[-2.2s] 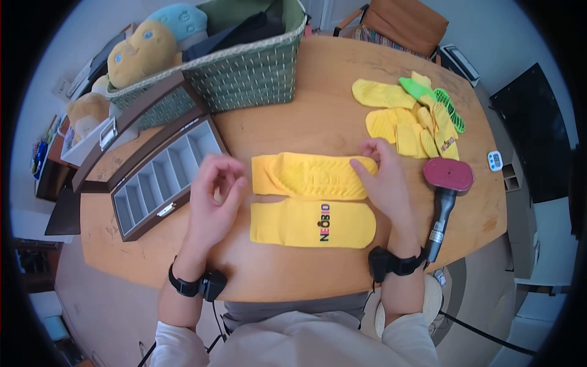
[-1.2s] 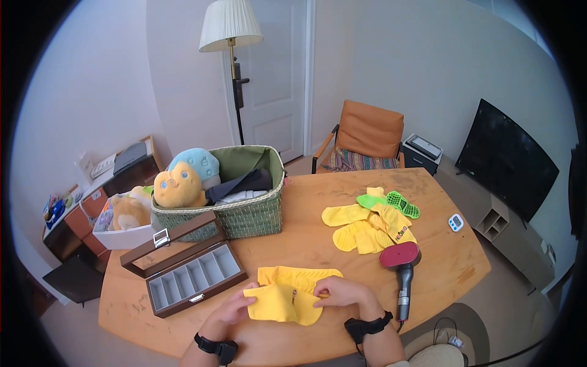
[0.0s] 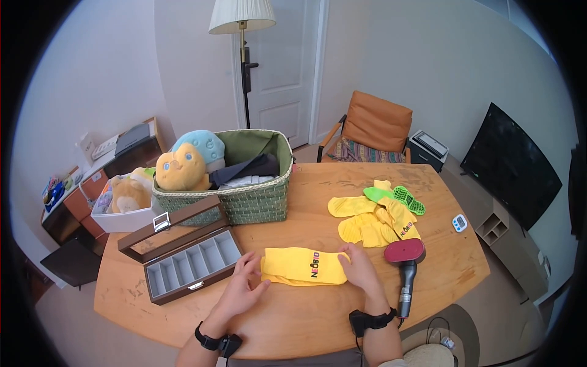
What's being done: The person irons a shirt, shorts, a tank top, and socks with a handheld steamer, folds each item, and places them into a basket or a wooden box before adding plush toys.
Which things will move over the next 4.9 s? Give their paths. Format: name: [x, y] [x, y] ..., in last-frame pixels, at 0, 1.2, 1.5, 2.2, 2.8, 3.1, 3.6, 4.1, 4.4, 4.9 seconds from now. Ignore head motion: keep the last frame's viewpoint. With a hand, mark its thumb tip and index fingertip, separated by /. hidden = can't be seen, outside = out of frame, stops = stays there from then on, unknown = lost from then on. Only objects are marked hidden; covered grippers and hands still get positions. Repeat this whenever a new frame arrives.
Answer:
yellow sock with logo: [305, 264] [302, 281] [308, 294] [300, 286] [298, 283] [299, 283] [299, 283] [300, 286] [302, 281] [303, 277]
yellow sock with ribbed sole: [298, 281] [298, 301] [320, 310] [317, 301] [314, 301] [314, 302] [314, 302] [315, 302] [318, 297] [318, 291]
left hand: [269, 283]/[264, 261] [280, 300]/[282, 289] [280, 315]/[284, 308] [289, 256]/[288, 252] [290, 256]/[289, 252] [292, 259]/[289, 253] [291, 267]/[290, 257] stops
right hand: [338, 255]/[341, 250] [328, 264]/[331, 250] [321, 264]/[323, 252] [306, 257]/[304, 251] [304, 261]/[308, 250] [307, 260]/[309, 250] [306, 261]/[304, 254] [302, 271]/[304, 261] [304, 265]/[304, 256] [303, 266]/[306, 256]

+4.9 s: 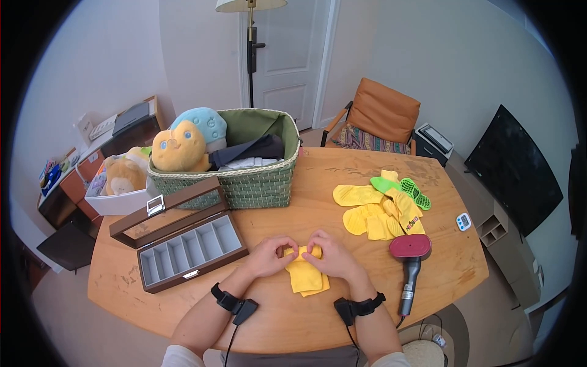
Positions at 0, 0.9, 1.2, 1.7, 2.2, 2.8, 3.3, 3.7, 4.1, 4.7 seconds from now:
yellow sock with logo: [305, 269] [303, 254] [303, 256] [303, 248] [301, 247] [299, 244] [231, 222] [219, 235] [225, 232] [225, 232]
yellow sock with ribbed sole: [320, 284] [310, 272] [309, 269] [304, 258] [301, 247] [299, 244] [233, 221] hidden hidden hidden
left hand: [296, 257]/[295, 249] [297, 257]/[296, 241] [300, 253]/[297, 241] [298, 253]/[298, 241] [299, 253]/[295, 243] [299, 257]/[294, 237] [297, 252]/[296, 243] [298, 253]/[302, 251] [295, 253]/[294, 248] [295, 254]/[294, 253]
right hand: [306, 257]/[310, 246] [310, 253]/[311, 241] [314, 254]/[314, 245] [305, 251]/[312, 240] [304, 256]/[309, 242] [297, 254]/[301, 234] [235, 225]/[243, 199] [218, 235]/[227, 216] [262, 227]/[257, 203] [345, 224]/[350, 203]

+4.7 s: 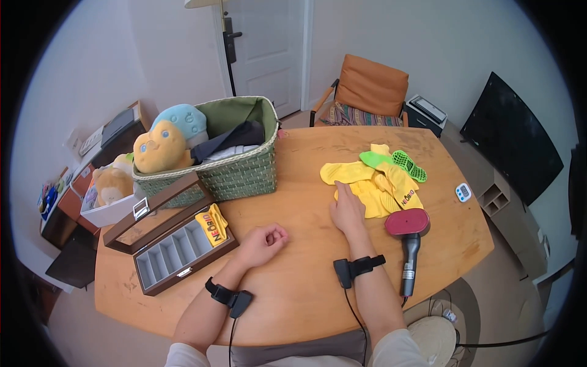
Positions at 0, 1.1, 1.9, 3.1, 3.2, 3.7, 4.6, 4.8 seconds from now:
yellow sock with logo: [346, 172] [322, 192] [298, 200] [295, 202] [294, 202] [285, 209] [291, 232] [291, 234]
yellow sock with ribbed sole: hidden hidden hidden [288, 234] [289, 233] [286, 239] [294, 271] [294, 271]
left hand: [285, 240]/[284, 240] [285, 239]/[284, 237] [285, 243]/[287, 236] [285, 243]/[283, 231] [281, 240]/[282, 232] [275, 231]/[274, 212] [285, 244]/[282, 238] [284, 244]/[281, 238]
right hand: [336, 205]/[339, 182] [326, 208]/[322, 202] [314, 220]/[303, 210] [294, 228]/[295, 223] [301, 221]/[301, 216] [311, 210]/[314, 195] [299, 222]/[301, 217] [296, 227]/[298, 223]

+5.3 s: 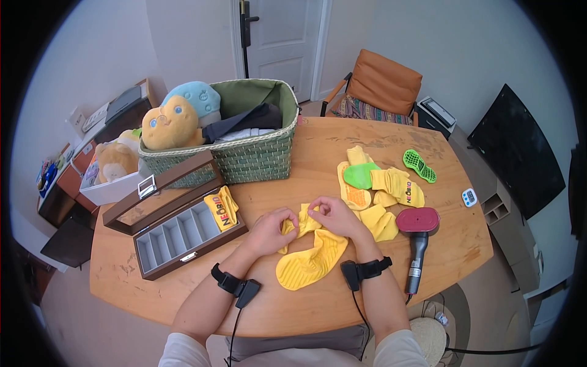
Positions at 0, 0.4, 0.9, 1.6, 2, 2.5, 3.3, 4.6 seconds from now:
yellow sock with logo: [304, 222] [303, 222] [304, 222] [304, 221] [303, 222] [296, 234] [286, 235] [316, 243]
yellow sock with ribbed sole: [312, 261] [312, 261] [312, 261] [312, 261] [312, 261] [312, 261] [320, 232] [321, 162]
left hand: [296, 232]/[293, 227] [296, 232]/[293, 227] [296, 232]/[293, 227] [296, 232]/[293, 226] [296, 232]/[294, 227] [296, 223]/[293, 210] [287, 220]/[291, 206] [302, 225]/[298, 202]

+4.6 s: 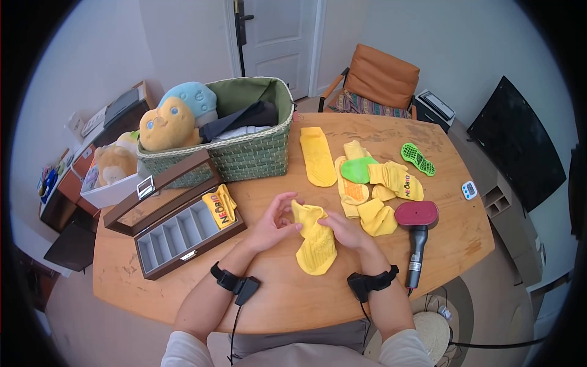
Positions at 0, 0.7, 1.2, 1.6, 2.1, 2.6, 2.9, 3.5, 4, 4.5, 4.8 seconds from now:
yellow sock with logo: [314, 239] [303, 227] [301, 222] [310, 211] stops
left hand: [300, 221]/[296, 198] [288, 217]/[293, 206] [288, 217]/[292, 210] [277, 210]/[283, 199] [286, 210]/[286, 206] [281, 206]/[280, 203] [285, 210]/[282, 208] stops
right hand: [318, 219]/[310, 214] [311, 249]/[319, 230] [318, 230]/[318, 222] [339, 192]/[345, 190] [322, 228]/[323, 213] [328, 208]/[326, 198] [318, 227]/[323, 213] stops

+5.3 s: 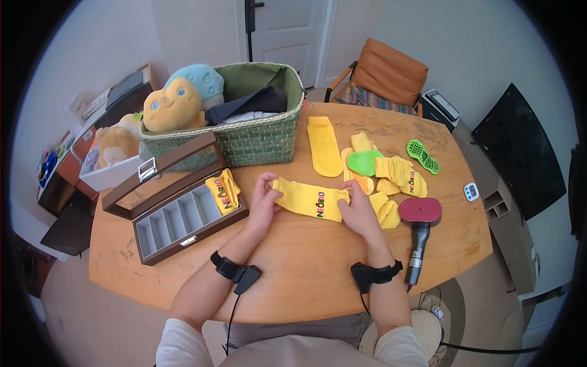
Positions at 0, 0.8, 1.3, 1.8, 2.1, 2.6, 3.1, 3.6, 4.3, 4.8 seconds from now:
yellow sock with logo: [311, 200] [315, 212] [313, 213] [312, 213] [312, 213] [312, 214] [305, 215] stops
left hand: [281, 196]/[277, 178] [298, 220]/[287, 219] [302, 228]/[295, 220] [303, 227]/[295, 219] [304, 228]/[296, 220] [304, 229]/[296, 220] [268, 209]/[275, 200] [261, 206]/[255, 200] [256, 203]/[246, 198] [262, 212]/[257, 210]
right hand: [342, 202]/[341, 189] [337, 199]/[342, 191] [335, 203]/[343, 194] [332, 208]/[341, 198] [331, 208]/[341, 197] [332, 208]/[340, 197] [335, 200]/[339, 192] [327, 211]/[332, 198] stops

